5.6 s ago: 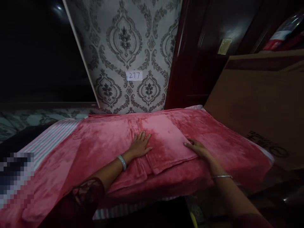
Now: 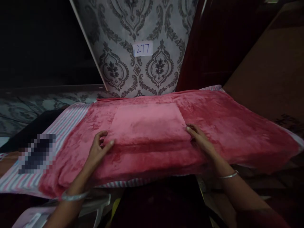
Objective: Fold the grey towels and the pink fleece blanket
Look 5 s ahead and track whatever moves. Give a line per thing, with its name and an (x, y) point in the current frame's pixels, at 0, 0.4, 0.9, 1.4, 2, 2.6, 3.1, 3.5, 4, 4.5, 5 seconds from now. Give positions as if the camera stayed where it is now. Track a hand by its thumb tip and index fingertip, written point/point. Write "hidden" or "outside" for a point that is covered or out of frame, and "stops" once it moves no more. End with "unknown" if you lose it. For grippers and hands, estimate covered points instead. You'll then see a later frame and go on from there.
left hand: (114, 140)/(108, 132) (109, 142)/(116, 134) (141, 138)/(151, 135) (166, 148)/(177, 142) (165, 145)/(176, 140) (151, 150)/(160, 139) (148, 153)/(158, 142) (149, 155)/(158, 143) (131, 158)/(139, 144) (130, 158)/(139, 144) (130, 151)/(139, 141)
right hand: (186, 127)/(184, 125) (181, 135)/(179, 130) (173, 119)/(166, 112) (155, 121)/(149, 113) (162, 105)/(158, 104) (136, 128)/(126, 126) (137, 114)/(133, 109) (138, 105)/(137, 103) (122, 130)/(114, 125) (124, 108)/(123, 107) (148, 117)/(144, 109)

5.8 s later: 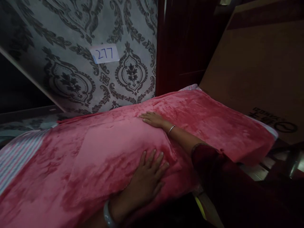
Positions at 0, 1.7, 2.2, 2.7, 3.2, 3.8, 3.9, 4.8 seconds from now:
small pink fleece blanket: (121, 155) (124, 155) (127, 154) (128, 155) (126, 158) stops
left hand: (159, 182)/(169, 164) (64, 194)/(61, 202) (76, 186)/(74, 179) unknown
right hand: (142, 120)/(139, 117) (176, 157)/(178, 156) (173, 160)/(173, 151) (180, 157)/(179, 148) (165, 163)/(166, 141) (157, 165)/(159, 147) (157, 166)/(160, 147) (159, 166)/(160, 148)

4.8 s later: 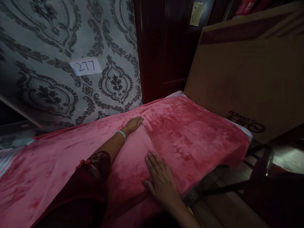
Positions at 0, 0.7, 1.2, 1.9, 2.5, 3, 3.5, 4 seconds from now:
left hand: (142, 121)/(143, 120) (147, 173)/(155, 153) (142, 149)/(149, 141) (136, 137)/(141, 128) (124, 146)/(134, 140) (111, 166)/(121, 151) (92, 141)/(96, 137) (89, 192)/(104, 172)
right hand: (145, 179)/(145, 159) (144, 178)/(145, 159) (144, 177)/(143, 160) (126, 209)/(116, 185) (115, 214)/(109, 191) outside/(85, 214) (101, 227)/(86, 211) outside

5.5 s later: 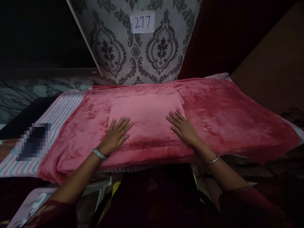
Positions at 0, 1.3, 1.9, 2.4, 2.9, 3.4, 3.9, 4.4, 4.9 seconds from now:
small pink fleece blanket: (147, 119) (151, 87) (148, 121) stops
left hand: (128, 134)/(133, 123) (68, 59)/(58, 33) unknown
right hand: (171, 127)/(166, 117) (222, 54)/(226, 39) (175, 91)/(172, 89) (151, 104)/(147, 101) (151, 103)/(147, 100) (171, 96)/(169, 97) (152, 109)/(145, 103) (161, 100)/(159, 97) (163, 108)/(158, 103)

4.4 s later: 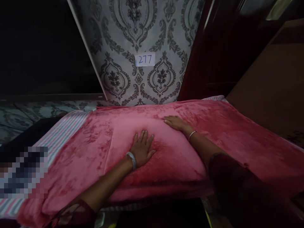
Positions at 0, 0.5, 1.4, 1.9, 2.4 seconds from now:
left hand: (155, 150)/(152, 136) (164, 162)/(164, 143) (150, 140)/(154, 133) (137, 123)/(139, 120) (141, 136)/(142, 126)
right hand: (164, 121)/(161, 119) (166, 132)/(161, 125) (132, 166)/(124, 155) (133, 165)/(125, 153) (158, 133)/(155, 125)

